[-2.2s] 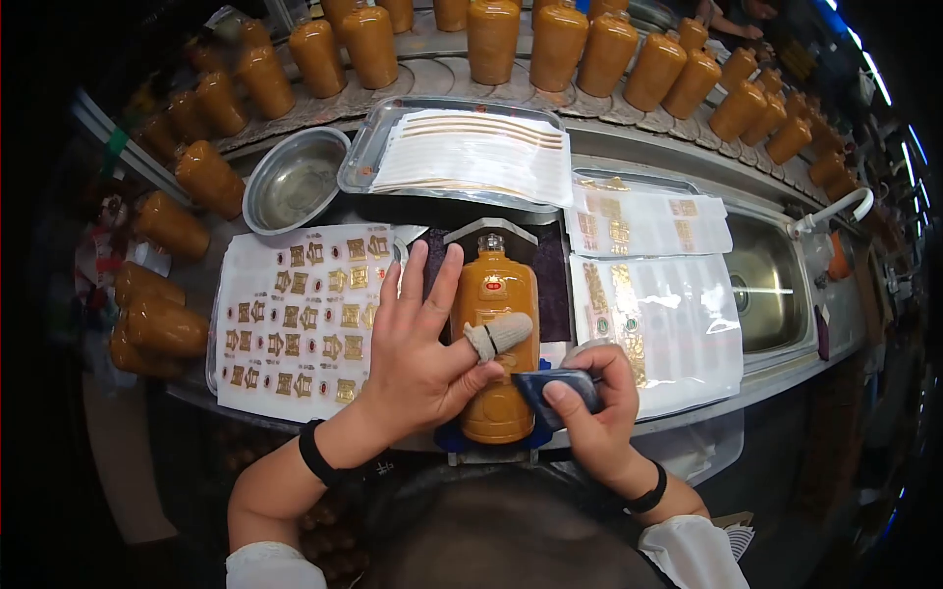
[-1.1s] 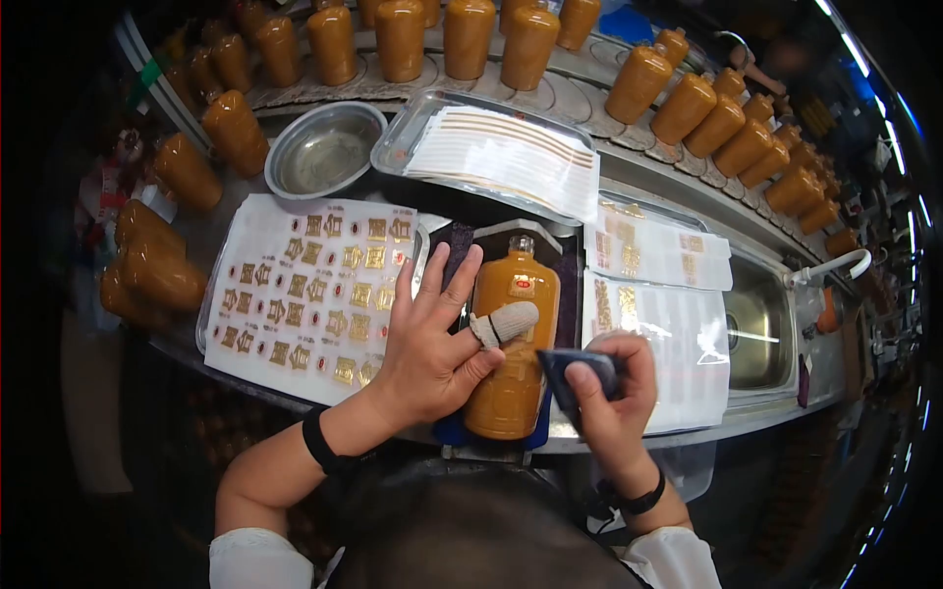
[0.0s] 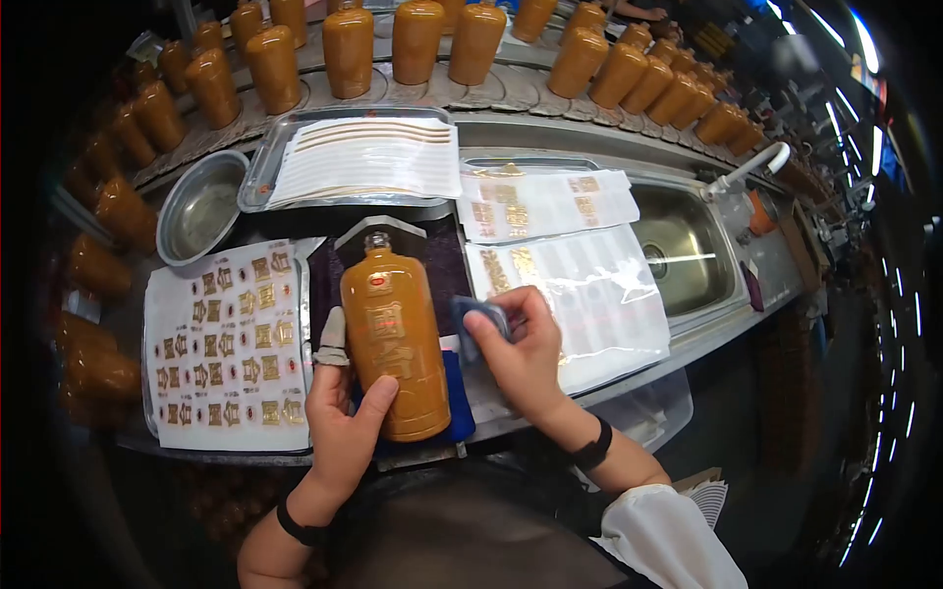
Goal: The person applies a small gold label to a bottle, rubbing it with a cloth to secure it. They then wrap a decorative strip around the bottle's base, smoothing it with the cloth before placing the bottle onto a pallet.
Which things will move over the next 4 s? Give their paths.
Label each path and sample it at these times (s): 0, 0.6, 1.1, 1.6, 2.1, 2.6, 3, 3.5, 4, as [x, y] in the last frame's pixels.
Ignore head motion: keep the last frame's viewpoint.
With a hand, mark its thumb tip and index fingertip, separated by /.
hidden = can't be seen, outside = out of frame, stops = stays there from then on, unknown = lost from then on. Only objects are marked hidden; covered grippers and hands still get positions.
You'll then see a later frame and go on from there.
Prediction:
amber ceramic bottle: [393, 342] [396, 341] [396, 340] [396, 340] [372, 352] stops
blue scraper card: [479, 325] [627, 344] [665, 316] [687, 297] hidden hidden hidden hidden hidden
gold patterned decal band with green emblem: [526, 274] [567, 297] [619, 287] [661, 278] [603, 325] [376, 426] [389, 407] [396, 402] [397, 400]
right hand: [468, 331]/[481, 318] [603, 320]/[636, 299] [648, 286]/[657, 286] [672, 277]/[681, 277] [674, 325]/[680, 318] [474, 415]/[475, 410] [467, 387]/[470, 387] [459, 380]/[459, 383] [458, 376]/[457, 367]

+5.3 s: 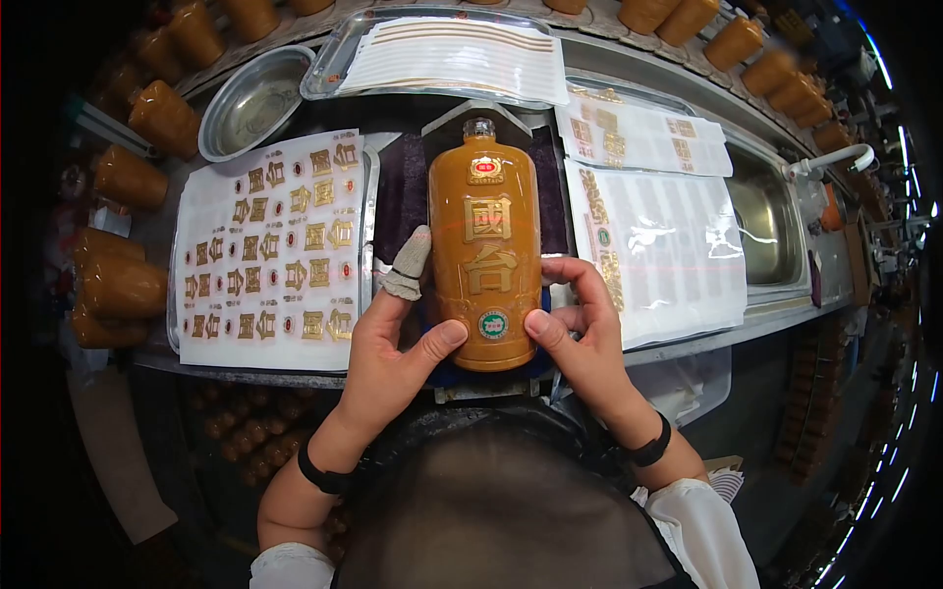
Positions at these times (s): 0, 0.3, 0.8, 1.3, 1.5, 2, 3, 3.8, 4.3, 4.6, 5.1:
amber ceramic bottle: [485, 250] [486, 253] [486, 253] [486, 258] [487, 258] [475, 263] [467, 274] [462, 268] [431, 286] [412, 287] [427, 277]
blue scraper card: hidden hidden hidden [566, 398] [558, 405] [561, 399] [545, 349] [591, 311] [503, 404] [470, 392] [604, 332]
right hand: [527, 316]/[542, 266] [529, 313]/[542, 264] [528, 309]/[541, 265] [545, 336]/[551, 296] [529, 338]/[547, 293] [538, 333]/[549, 290] [529, 352]/[556, 303] [580, 293]/[601, 280] [512, 421]/[488, 420] [466, 428]/[431, 429] [596, 323]/[618, 290]

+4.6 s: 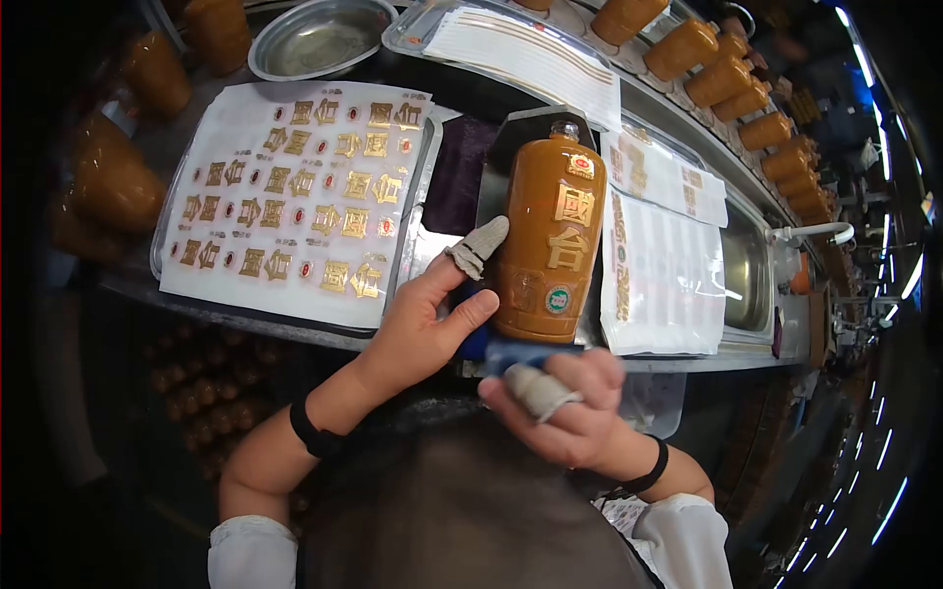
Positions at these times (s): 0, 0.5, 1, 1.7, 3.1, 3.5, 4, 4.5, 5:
amber ceramic bottle: [548, 237] [550, 238] [570, 232] [578, 238] [566, 235] [571, 237] [565, 241] [556, 241] [557, 241]
blue scraper card: [528, 359] [637, 325] [598, 412] [605, 317] [556, 354] [595, 301] [600, 313] [607, 324] [620, 320]
gold patterned decal band with green emblem: [557, 300] [555, 301] [577, 297] hidden [574, 298] [565, 298] [554, 298] stops
left hand: [495, 301]/[498, 235] [523, 342]/[513, 235] [561, 349]/[574, 260] [580, 284]/[554, 207] [539, 270]/[526, 196] [508, 333]/[518, 201] [547, 332]/[559, 226] [536, 340]/[516, 221] [546, 341]/[534, 233]
right hand: [511, 398]/[488, 392] [634, 315]/[651, 292] [581, 416]/[565, 398] [600, 311]/[617, 292] [561, 382]/[560, 372] [591, 336]/[601, 319] [597, 340]/[608, 328] [595, 324]/[613, 303] [617, 303]/[627, 288]

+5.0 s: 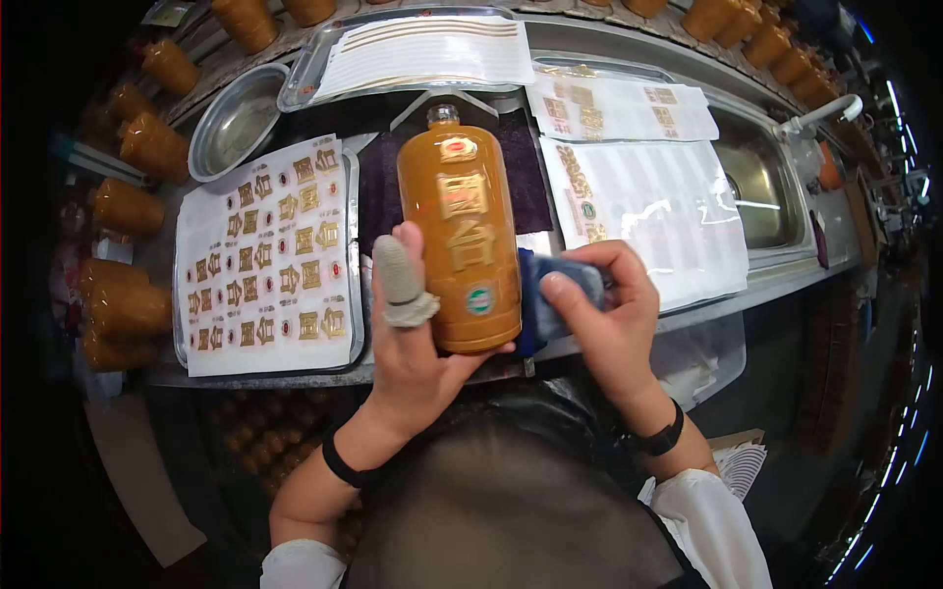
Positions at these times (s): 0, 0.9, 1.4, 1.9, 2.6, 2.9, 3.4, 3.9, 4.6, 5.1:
blue scraper card: [561, 299] [529, 352] [528, 353] [525, 350] [566, 290] [473, 302] [564, 272] [558, 278] [560, 299] [508, 316]
gold patterned decal band with green emblem: [477, 300] [477, 300] [472, 292] [473, 295] [463, 298] [439, 302] [457, 299] [468, 301] [458, 296] [445, 302]
left hand: [494, 340]/[419, 241] [460, 295]/[403, 230] [474, 301]/[414, 233] [462, 290]/[407, 225] [484, 337]/[397, 234] [467, 334]/[400, 250] [460, 340]/[401, 248] [467, 336]/[418, 254] [450, 362]/[443, 322] [452, 354]/[409, 276]
right hand: [551, 282]/[564, 259] [505, 281]/[532, 284] [490, 295]/[530, 280] [492, 288]/[530, 282] [567, 277]/[578, 249] [457, 298]/[470, 265] [549, 257]/[570, 238] [544, 268]/[566, 252] [546, 293]/[567, 273] [520, 338]/[505, 320]

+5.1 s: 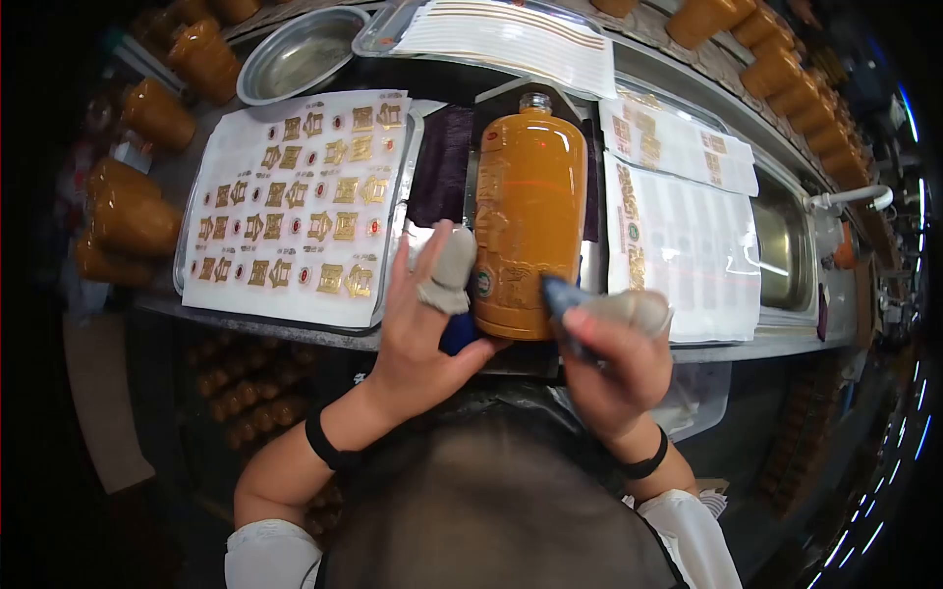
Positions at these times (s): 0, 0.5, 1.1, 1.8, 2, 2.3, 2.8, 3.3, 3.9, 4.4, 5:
blue scraper card: [569, 311] [605, 340] [590, 333] [518, 341] [541, 368] [675, 143] [622, 89] [574, 43] [700, 400] hidden hidden
gold patterned decal band with green emblem: [504, 284] [512, 280] [542, 284] [549, 289] hidden hidden hidden hidden [550, 281] stops
thin gold strip: hidden hidden hidden hidden hidden [529, 6] [516, 15] outside [608, 343] [556, 383] [543, 333]
left hand: [488, 339]/[474, 248] [511, 340]/[532, 284] [497, 334]/[504, 255] [496, 321]/[526, 226] [500, 329]/[532, 228] [507, 338]/[477, 186] [442, 257]/[405, 144] [384, 30]/outside [494, 350]/[506, 237] [534, 385]/[542, 364] [465, 316]/[439, 234]
right hand: [569, 336]/[572, 314] [575, 341]/[601, 330] [571, 340]/[592, 334] [543, 357]/[529, 340] [551, 374]/[549, 359] [680, 93]/[669, 105] [595, 51]/[606, 64] outside/[567, 0] [689, 332]/[681, 337] [574, 398]/[579, 380] [602, 342]/[606, 345]

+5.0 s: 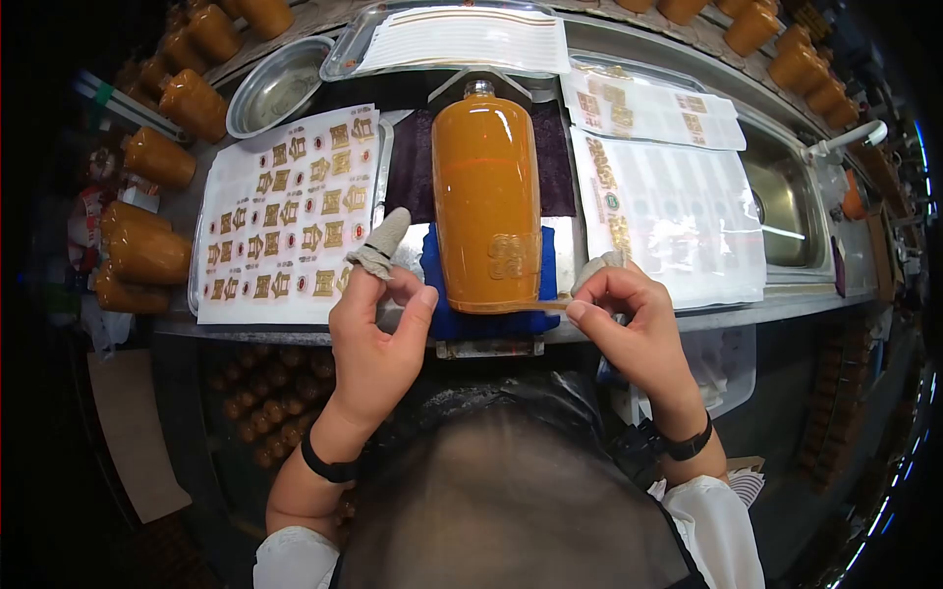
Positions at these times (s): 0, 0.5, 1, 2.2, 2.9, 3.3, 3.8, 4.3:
thin gold strip: [508, 306] [509, 307] [506, 307] [472, 314] [515, 308] [502, 310] [504, 308] [511, 305]
left hand: [431, 298]/[397, 224] [493, 307]/[430, 215] [491, 305]/[432, 219] [462, 374]/[446, 313] [472, 370]/[480, 316] [493, 349]/[510, 307] [486, 315]/[455, 233] [457, 346]/[460, 309]
right hand: [573, 310]/[579, 313] [536, 308]/[563, 304] [518, 304]/[557, 298] [514, 301]/[550, 294] [554, 299]/[565, 301] [547, 296]/[555, 298] [539, 305]/[554, 308] [556, 302]/[566, 302]

